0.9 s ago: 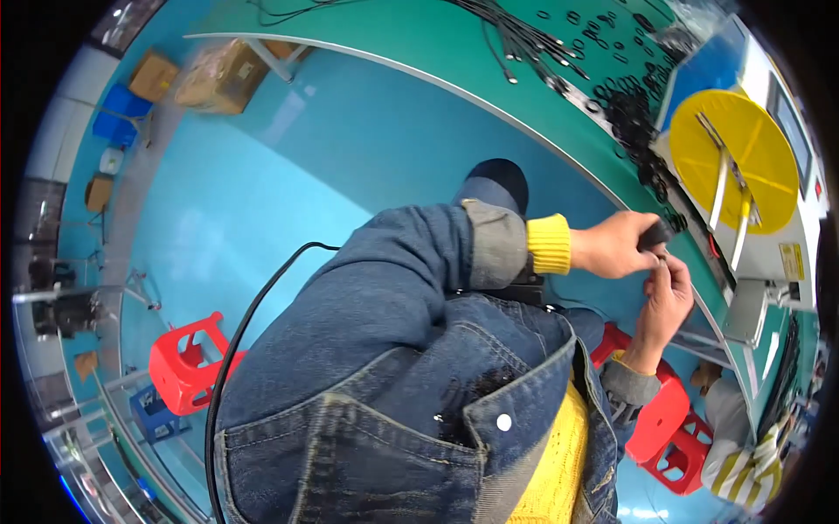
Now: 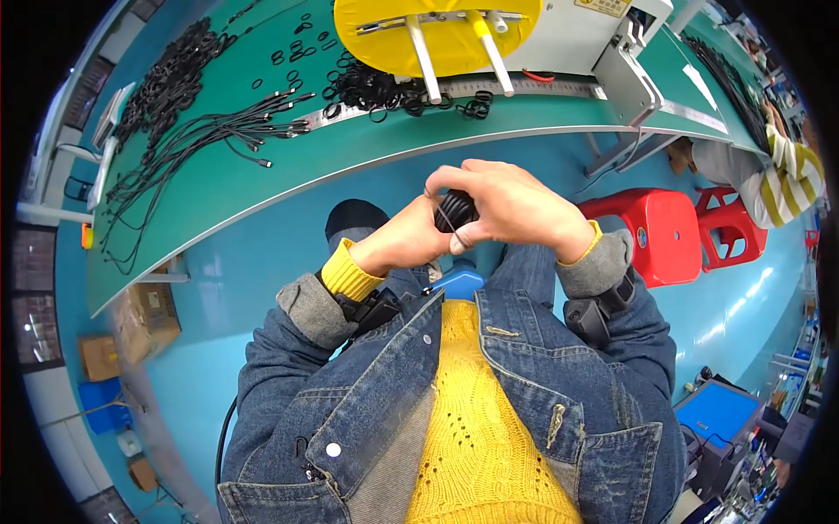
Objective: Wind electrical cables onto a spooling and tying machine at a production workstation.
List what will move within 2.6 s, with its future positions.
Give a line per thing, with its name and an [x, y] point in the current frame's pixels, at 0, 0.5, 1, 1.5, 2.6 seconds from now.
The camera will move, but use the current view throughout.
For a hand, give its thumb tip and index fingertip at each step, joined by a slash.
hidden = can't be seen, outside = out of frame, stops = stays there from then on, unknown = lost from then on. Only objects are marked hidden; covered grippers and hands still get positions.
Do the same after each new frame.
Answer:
coiled black cable: [455, 211] [440, 202] [426, 230] [202, 108] hidden
left hand: [473, 242]/[467, 229] [463, 232]/[457, 209] [440, 240]/[435, 239] [221, 102]/[214, 104] [371, 189]/[381, 178]
right hand: [463, 219]/[440, 177] [452, 193]/[461, 182] [421, 211]/[438, 214] [470, 235]/[474, 242] [514, 180]/[516, 149]

